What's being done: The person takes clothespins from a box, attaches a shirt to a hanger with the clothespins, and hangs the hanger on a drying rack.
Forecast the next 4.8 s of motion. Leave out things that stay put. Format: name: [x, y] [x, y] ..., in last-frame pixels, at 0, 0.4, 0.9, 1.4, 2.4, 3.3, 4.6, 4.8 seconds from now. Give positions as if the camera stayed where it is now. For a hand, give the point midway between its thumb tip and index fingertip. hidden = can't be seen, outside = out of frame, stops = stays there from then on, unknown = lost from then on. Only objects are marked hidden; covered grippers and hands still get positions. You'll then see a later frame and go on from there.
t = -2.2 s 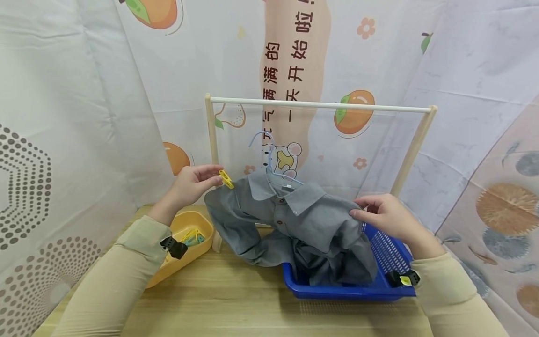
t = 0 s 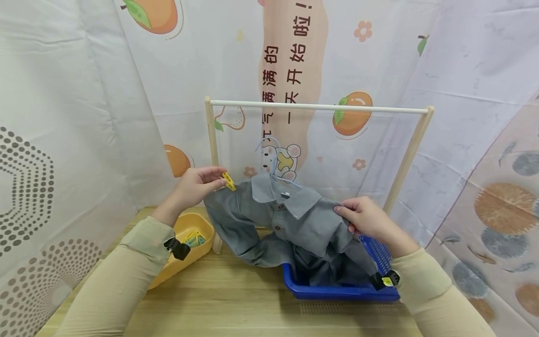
light blue hanger: [276, 179] [278, 173] [282, 170] stops
left hand: [223, 178] [213, 176] [195, 169] [180, 172] [169, 180] [174, 196] [169, 235] [167, 239]
right hand: [341, 217] [344, 209] [347, 202] [350, 204] stops

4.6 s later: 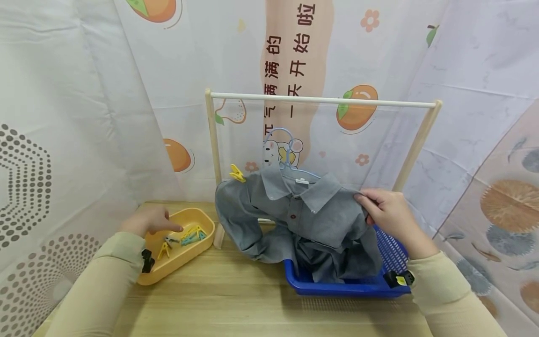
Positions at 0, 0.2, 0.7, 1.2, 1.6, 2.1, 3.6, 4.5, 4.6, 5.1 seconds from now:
left hand: [170, 231] [167, 235] [166, 239] [165, 241] [163, 242] [164, 248] [152, 252] [148, 253] [148, 254] [154, 251]

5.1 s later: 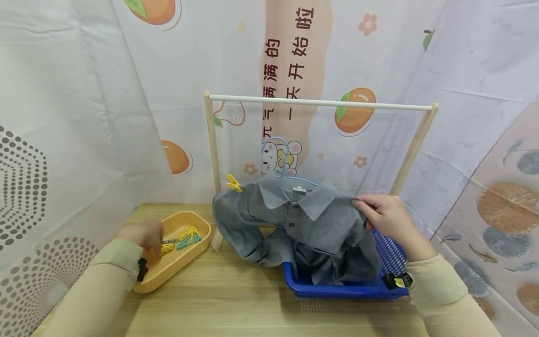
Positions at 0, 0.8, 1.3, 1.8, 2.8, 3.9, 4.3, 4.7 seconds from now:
yellow clothespin: [166, 245] [169, 223] [174, 206] [176, 195] [188, 187] [213, 188] [223, 185] [243, 190]
left hand: [152, 255] [158, 230] [166, 211] [167, 199] [179, 192] [202, 193] [213, 190] [234, 193]

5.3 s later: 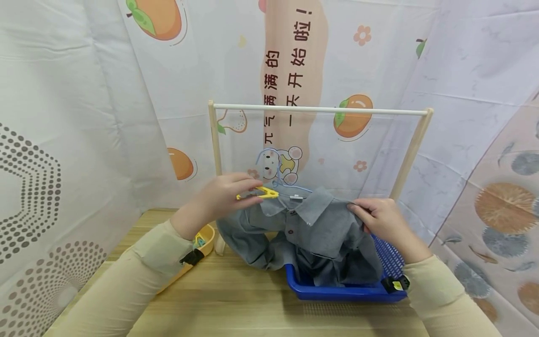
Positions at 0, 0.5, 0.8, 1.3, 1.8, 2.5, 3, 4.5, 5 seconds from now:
light blue hanger: [280, 184] [281, 184] [282, 184] [276, 168] [274, 166] [274, 173] [273, 174] [264, 179] [262, 181]
yellow clothespin: [268, 193] [286, 191] [293, 191] [300, 192] [314, 193] [328, 194] [330, 198] [325, 199] [324, 198]
left hand: [260, 196] [280, 194] [286, 193] [295, 194] [308, 196] [324, 197] [324, 198] [319, 196] [325, 196]
right hand: [350, 213] [350, 213] [351, 213] [350, 213] [349, 213] [347, 212] [346, 212] [343, 209] [340, 205]

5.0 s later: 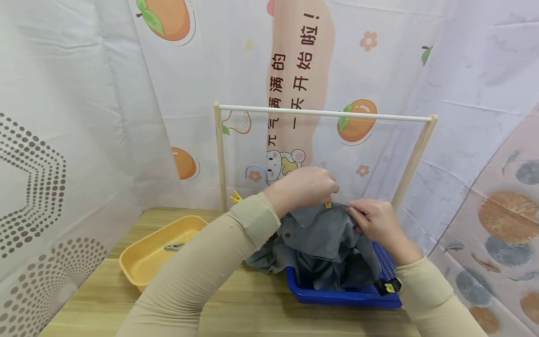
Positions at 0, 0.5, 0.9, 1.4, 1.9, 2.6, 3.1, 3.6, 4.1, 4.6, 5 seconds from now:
gray collared shirt: [307, 239] [307, 239] [307, 239] [310, 237] [312, 234] [315, 229] [320, 224] [324, 219] [329, 217] [333, 214] [335, 213]
light blue hanger: [266, 183] [266, 183] [266, 183] [274, 176] [282, 169] [290, 176] [301, 165] [311, 156] [320, 153] [328, 151] [334, 150]
yellow clothespin: [236, 197] [234, 198] [238, 199] [242, 194] hidden hidden [260, 167] [270, 159] [277, 155] [287, 151] [292, 148]
yellow clothespin: [328, 201] [328, 199] [330, 198] [336, 194] [341, 191] [348, 185] [359, 178] [370, 174] [378, 172] [385, 172] [390, 171]
left hand: [329, 199] [332, 198] [329, 197] [324, 193] [309, 194] [285, 192] [270, 191] [256, 189] [250, 188] [247, 193] [244, 197]
right hand: [343, 208] [344, 209] [348, 209] [353, 205] [358, 203] [365, 198] [376, 192] [387, 189] [395, 187] [401, 188] [406, 189]

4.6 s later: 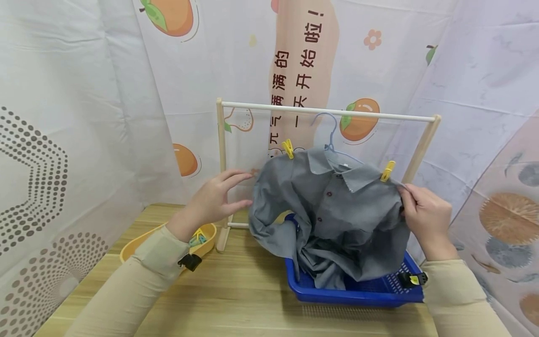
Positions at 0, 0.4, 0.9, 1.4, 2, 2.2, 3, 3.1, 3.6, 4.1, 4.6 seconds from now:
gray collared shirt: [334, 213] [337, 212] [341, 213] [346, 212] [351, 214] stops
light blue hanger: [331, 150] [337, 149] [345, 149] [353, 151] [360, 152] stops
yellow clothespin: [289, 149] [295, 147] [304, 147] [314, 147] [321, 148] stops
yellow clothespin: [387, 171] [392, 171] [399, 173] [406, 175] [411, 177] stops
left hand: [249, 191] [246, 195] [246, 199] [249, 203] [251, 205] [253, 206] [281, 218] [286, 219] [304, 225] [319, 229] [324, 240]
right hand: [404, 188] [408, 189] [415, 192] [421, 197] [429, 202] stops

